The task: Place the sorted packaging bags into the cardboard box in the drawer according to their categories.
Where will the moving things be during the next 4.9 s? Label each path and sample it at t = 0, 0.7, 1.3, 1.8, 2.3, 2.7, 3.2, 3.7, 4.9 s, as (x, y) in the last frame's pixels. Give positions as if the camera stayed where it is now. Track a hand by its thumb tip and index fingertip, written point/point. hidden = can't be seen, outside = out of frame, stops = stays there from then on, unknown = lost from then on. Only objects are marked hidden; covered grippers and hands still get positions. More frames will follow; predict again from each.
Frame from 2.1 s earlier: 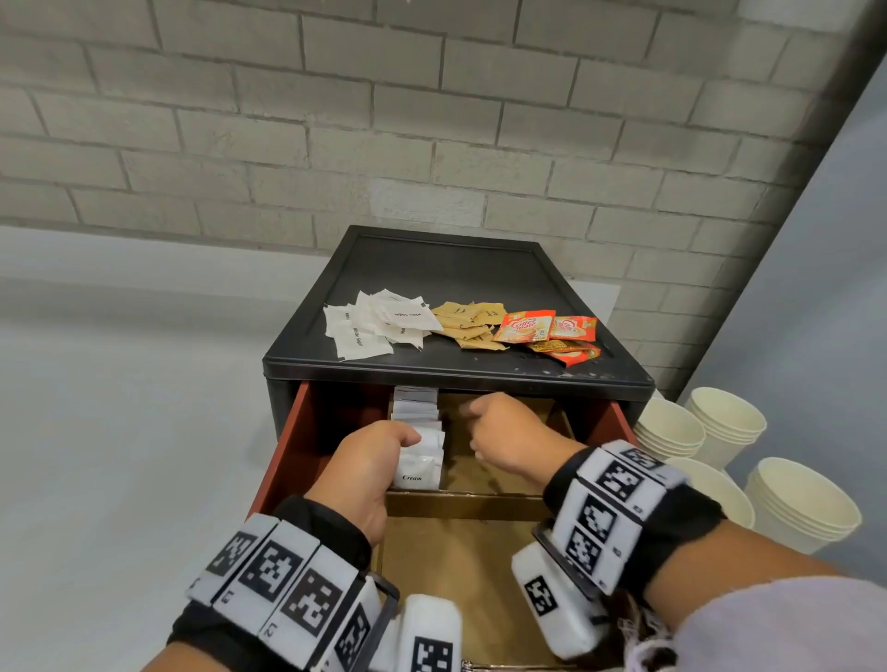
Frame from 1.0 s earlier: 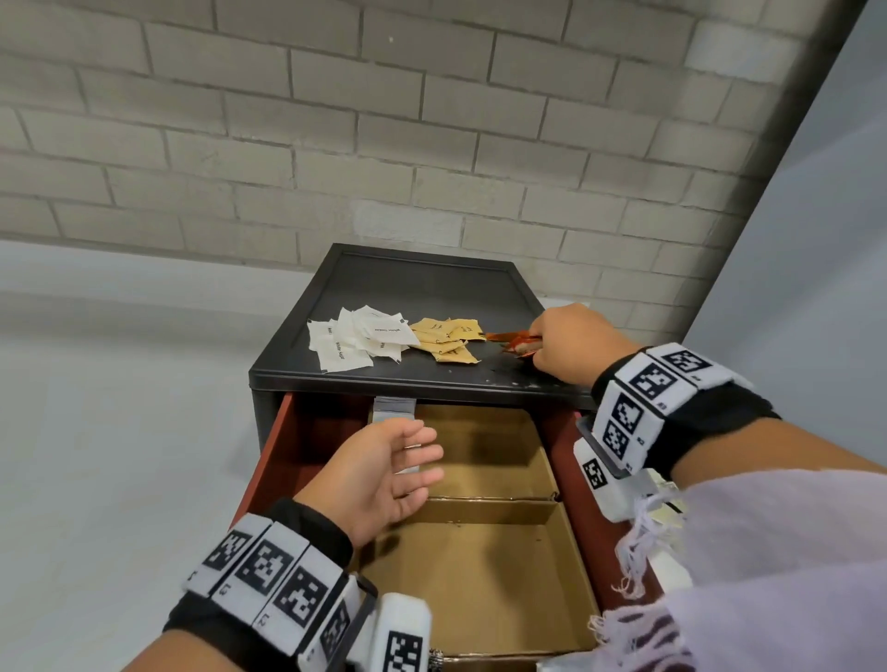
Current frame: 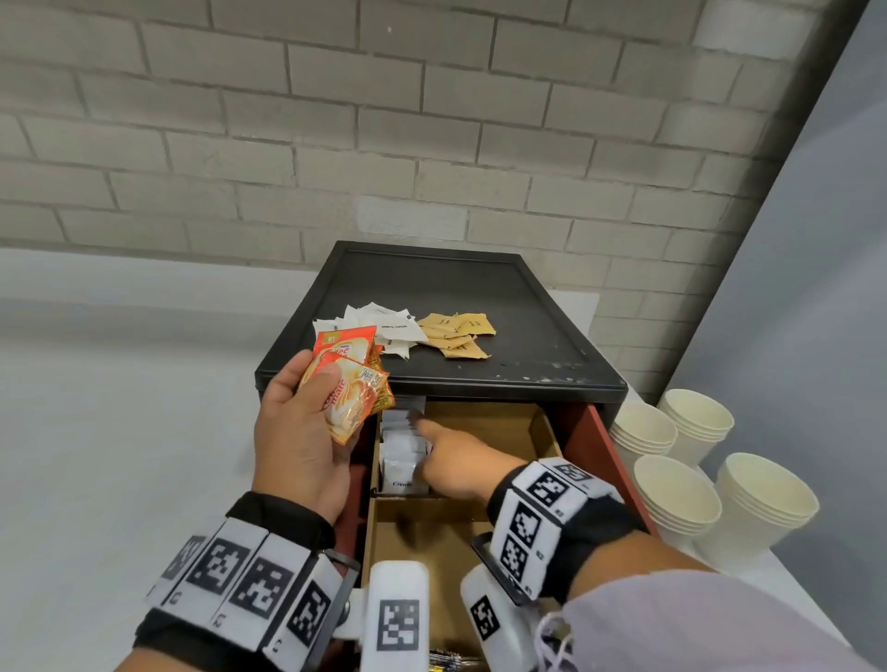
orange creamer packets: (351, 382) (358, 382) (423, 421) (442, 415) (455, 437) (463, 414) (464, 426) (484, 420) (452, 444)
left hand: (331, 359)/(311, 341) (339, 363)/(320, 347) (429, 401)/(413, 369) (423, 408)/(429, 400) (452, 411)/(474, 414) (446, 413)/(452, 412) (450, 410)/(460, 424) (414, 409)/(414, 403) (458, 436)/(466, 427)
right hand: (421, 466)/(413, 415) (387, 480)/(401, 429) (427, 446)/(442, 383) (486, 413)/(487, 409) (448, 430)/(442, 418) (489, 396)/(481, 385) (479, 408)/(482, 385) (493, 406)/(487, 390) (450, 439)/(440, 410)

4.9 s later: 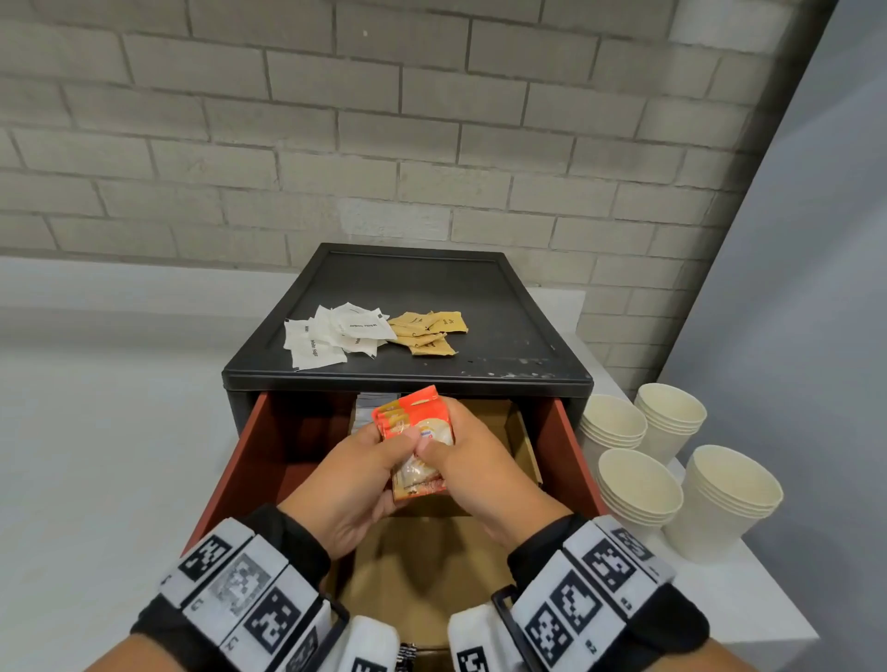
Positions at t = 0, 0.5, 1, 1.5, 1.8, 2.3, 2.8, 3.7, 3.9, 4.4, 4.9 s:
orange creamer packets: (416, 439) (492, 419) (490, 461) (491, 435) (491, 443) (493, 446) (500, 449) (501, 460) (504, 463) (495, 466) (495, 466)
brown sugar packets: (427, 331) (427, 331) (427, 331) (427, 331) (427, 331) (427, 331) (427, 331) (427, 331) (427, 331) (427, 331) (410, 324)
left hand: (420, 431)/(431, 422) (511, 406)/(521, 395) (500, 455)/(508, 458) (496, 431)/(485, 432) (495, 437)/(488, 438) (508, 446)/(492, 444) (512, 479)/(488, 461) (513, 476)/(485, 460) (511, 462)/(485, 439) (404, 347)/(404, 346) (383, 386)/(402, 394)
right hand: (413, 434)/(404, 406) (498, 415)/(508, 350) (648, 549)/(638, 558) (580, 526)/(567, 445) (578, 522)/(575, 443) (581, 523)/(579, 444) (582, 526)/(576, 447) (579, 526)/(569, 447) (584, 526)/(577, 449) (512, 372)/(510, 311) (390, 352)/(409, 310)

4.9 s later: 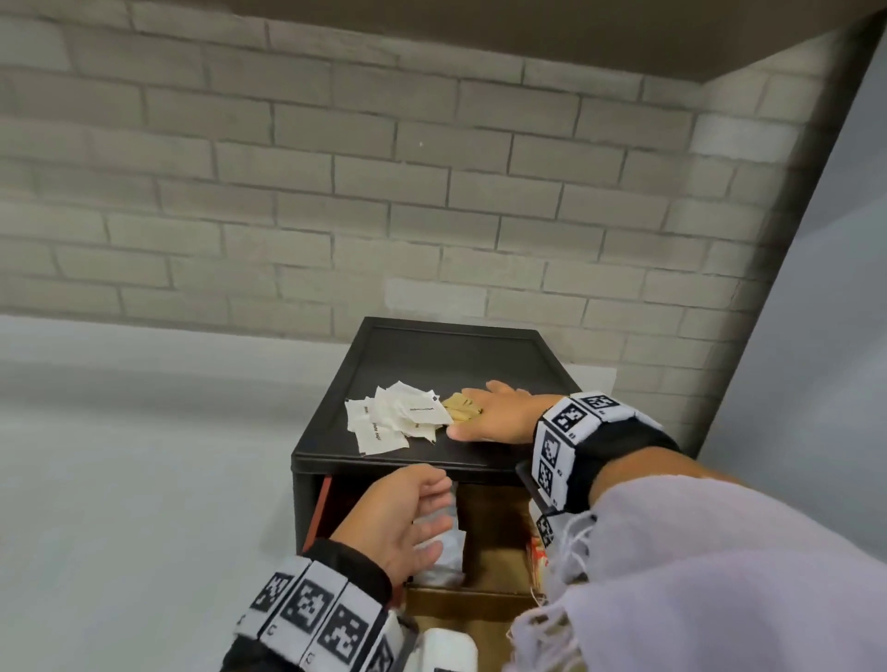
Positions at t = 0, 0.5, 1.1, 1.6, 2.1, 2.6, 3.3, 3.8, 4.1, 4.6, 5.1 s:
brown sugar packets: (462, 407) (462, 419) (496, 441) (487, 527) (487, 542) (495, 545) (502, 542) (491, 552) (488, 554) (487, 554) (483, 560)
left hand: (446, 476)/(463, 484) (457, 483)/(474, 495) (476, 449)/(506, 487) (501, 504)/(528, 486) (500, 519)/(512, 503) (498, 541)/(507, 531) (475, 518)/(502, 527) (460, 526)/(486, 524) (464, 506)/(499, 507) (456, 487)/(495, 505) (452, 494)/(499, 519)
right hand: (447, 437)/(460, 393) (470, 430)/(470, 418) (527, 442)/(517, 452) (521, 516)/(485, 485) (504, 522)/(511, 476) (507, 526)/(504, 517) (521, 517)/(518, 497) (519, 528)/(516, 528) (494, 537)/(504, 542) (487, 540)/(489, 522) (477, 551)/(474, 539)

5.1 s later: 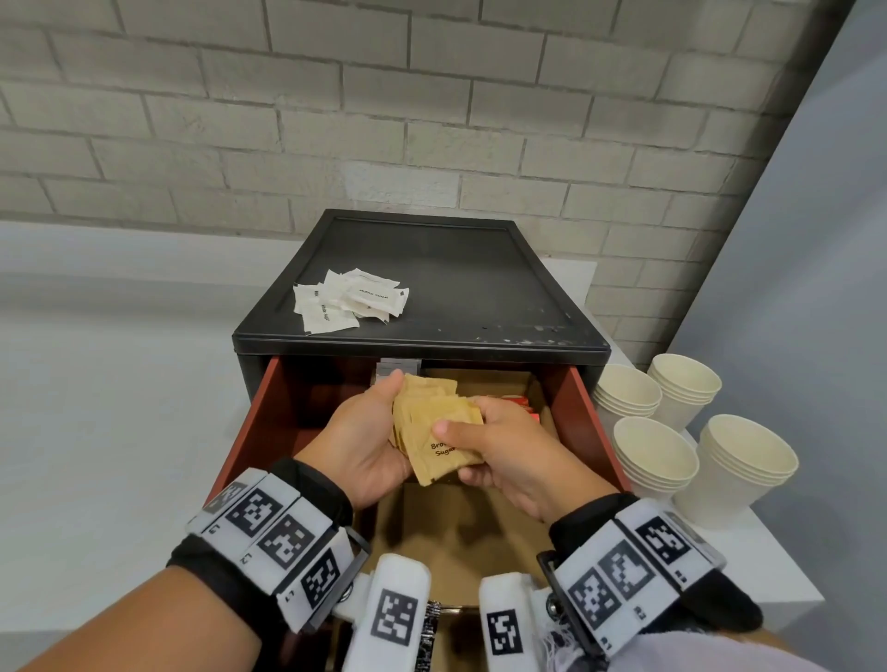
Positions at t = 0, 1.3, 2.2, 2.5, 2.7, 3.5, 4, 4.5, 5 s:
brown sugar packets: (434, 428) (445, 433) (402, 504) (404, 510) (392, 506) (389, 497) stops
white sugar packets: (349, 299) (349, 299) (349, 299) (349, 299) (349, 299) (346, 301) (330, 302) (328, 309) (347, 386)
left hand: (405, 370)/(453, 393) (442, 444)/(457, 403) (391, 414)/(388, 430) (397, 420)/(391, 437) (400, 421)/(394, 441) (308, 325)/(321, 358) (280, 325)/(333, 335) (279, 311)/(357, 324) (316, 331)/(351, 337)
right hand: (428, 420)/(427, 411) (447, 405)/(452, 405) (417, 508)/(403, 501) (437, 501)/(427, 503) (425, 533)/(399, 532) (358, 318)/(368, 288) (294, 359)/(304, 293) (320, 335)/(276, 304) (364, 284)/(324, 281)

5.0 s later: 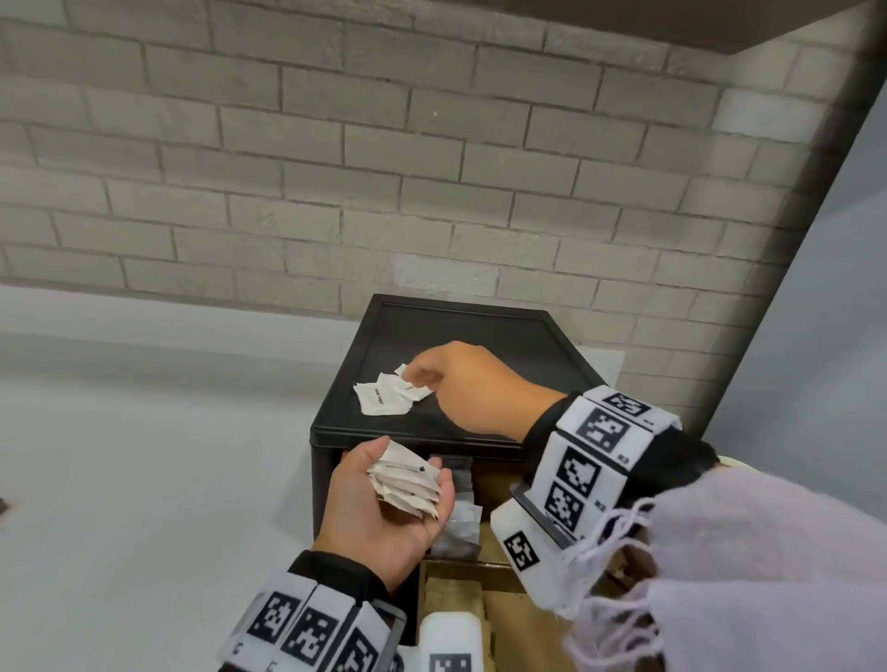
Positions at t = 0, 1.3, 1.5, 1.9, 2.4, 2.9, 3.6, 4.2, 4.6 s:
white sugar packets: (406, 479) (402, 475) (403, 466) (402, 495) (415, 490) (460, 492) (484, 527) (478, 531) (480, 519)
left hand: (394, 429)/(420, 434) (385, 421)/(419, 426) (378, 414)/(420, 406) (406, 440)/(428, 421) (422, 470)/(422, 435) (462, 468)/(487, 458) (522, 519)/(523, 492) (500, 519)/(506, 499) (491, 500)/(493, 483)
right hand: (443, 386)/(401, 380) (401, 420)/(367, 391) (408, 443)/(369, 392) (367, 461)/(397, 489) (415, 427)/(395, 408) (513, 455)/(521, 476) (511, 503)/(505, 490) (509, 518)/(503, 508) (516, 521)/(505, 499)

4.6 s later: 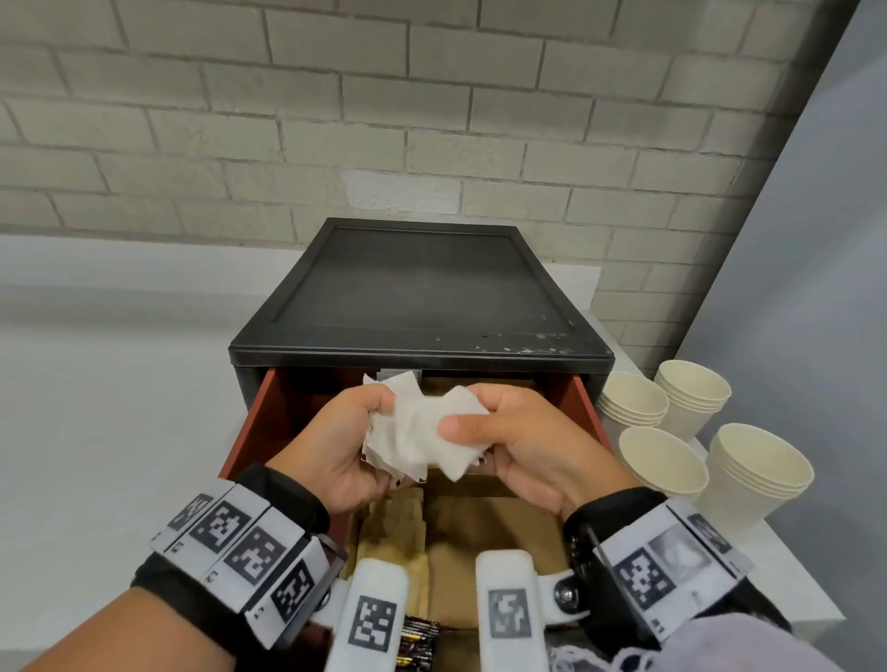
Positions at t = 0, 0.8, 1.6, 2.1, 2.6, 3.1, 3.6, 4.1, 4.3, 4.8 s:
white sugar packets: (417, 430) (424, 408) (431, 412) (427, 427) (417, 476) (428, 413) (430, 424) (433, 434) (430, 433) (430, 426)
left hand: (416, 408)/(427, 393) (413, 394)/(431, 383) (414, 393)/(438, 395) (409, 378)/(461, 410) (430, 406)/(462, 429) (400, 381)/(434, 379) (424, 404)/(426, 389) (425, 393)/(453, 406) (420, 381)/(448, 400) (417, 386)/(444, 395)
right hand: (434, 424)/(426, 405) (491, 368)/(493, 350) (496, 375)/(488, 366) (468, 385)/(445, 382) (415, 443)/(413, 462) (467, 378)/(455, 381) (458, 414)/(448, 424) (462, 408)/(448, 413) (459, 398)/(450, 406) (463, 408)/(452, 411)

